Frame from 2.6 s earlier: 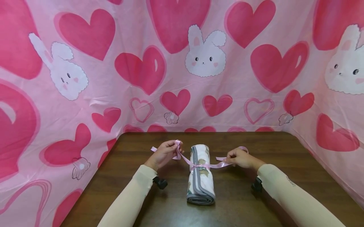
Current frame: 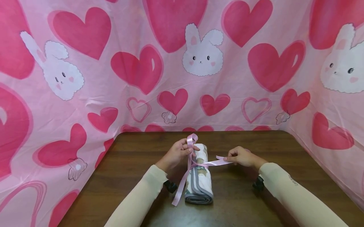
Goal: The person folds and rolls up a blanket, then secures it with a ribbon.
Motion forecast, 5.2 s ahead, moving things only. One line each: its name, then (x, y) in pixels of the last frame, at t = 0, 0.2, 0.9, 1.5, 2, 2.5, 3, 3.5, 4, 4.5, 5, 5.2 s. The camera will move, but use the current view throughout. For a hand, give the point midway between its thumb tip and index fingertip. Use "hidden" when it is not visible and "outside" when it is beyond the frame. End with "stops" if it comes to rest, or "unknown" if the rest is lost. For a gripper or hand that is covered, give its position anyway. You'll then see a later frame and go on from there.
left hand: (194, 147) (195, 147) (197, 159) (198, 155) (201, 160) (200, 164) (199, 164) stops
right hand: (229, 163) (231, 163) (235, 162) (237, 161) (239, 160) (238, 161) (241, 158) (241, 154) (243, 134) (234, 114) (220, 106) (213, 99)

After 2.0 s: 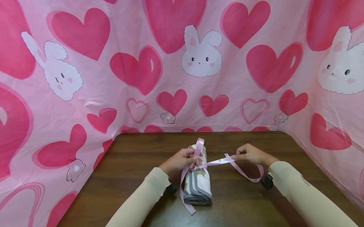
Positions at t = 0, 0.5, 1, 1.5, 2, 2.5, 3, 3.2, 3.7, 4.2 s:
left hand: (200, 160) (199, 164) (198, 165) (198, 166) stops
right hand: (238, 161) (237, 161) (240, 158) (240, 154) (242, 135) (233, 114) (219, 107) (212, 100) (187, 84) (181, 106)

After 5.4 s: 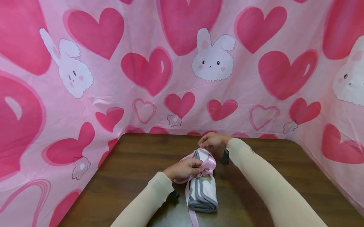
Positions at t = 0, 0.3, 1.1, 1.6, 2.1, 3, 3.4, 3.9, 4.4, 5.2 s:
right hand: (199, 148) (190, 147) (183, 134) (203, 151) (203, 157) (193, 148) (192, 145) (208, 153) (217, 148) (207, 159)

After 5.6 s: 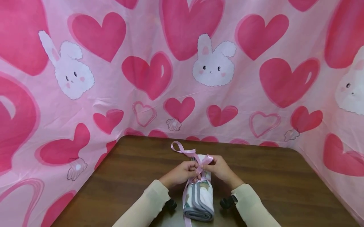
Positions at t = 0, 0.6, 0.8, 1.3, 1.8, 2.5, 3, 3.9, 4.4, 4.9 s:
left hand: (200, 175) (193, 166) (193, 162) (197, 159) (195, 156) (190, 151) (194, 153) (194, 159) (198, 155) (194, 149)
right hand: (201, 166) (201, 166) (201, 166) (201, 166) (202, 167) (203, 166) (203, 166) (204, 166) (206, 164) (208, 162)

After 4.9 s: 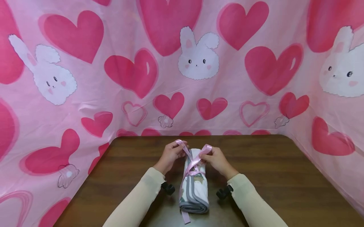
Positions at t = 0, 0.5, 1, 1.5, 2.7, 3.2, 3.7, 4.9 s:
left hand: (186, 145) (188, 150) (190, 161) (185, 150) (187, 159) (198, 167) (195, 165) (173, 158)

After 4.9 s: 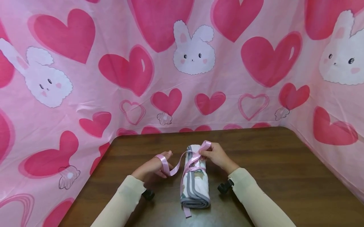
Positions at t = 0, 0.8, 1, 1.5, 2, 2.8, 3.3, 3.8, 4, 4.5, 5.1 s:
left hand: (172, 155) (182, 158) (183, 159) (180, 151) (179, 156) (158, 138) (153, 133) (138, 129) (149, 133) (202, 163) outside

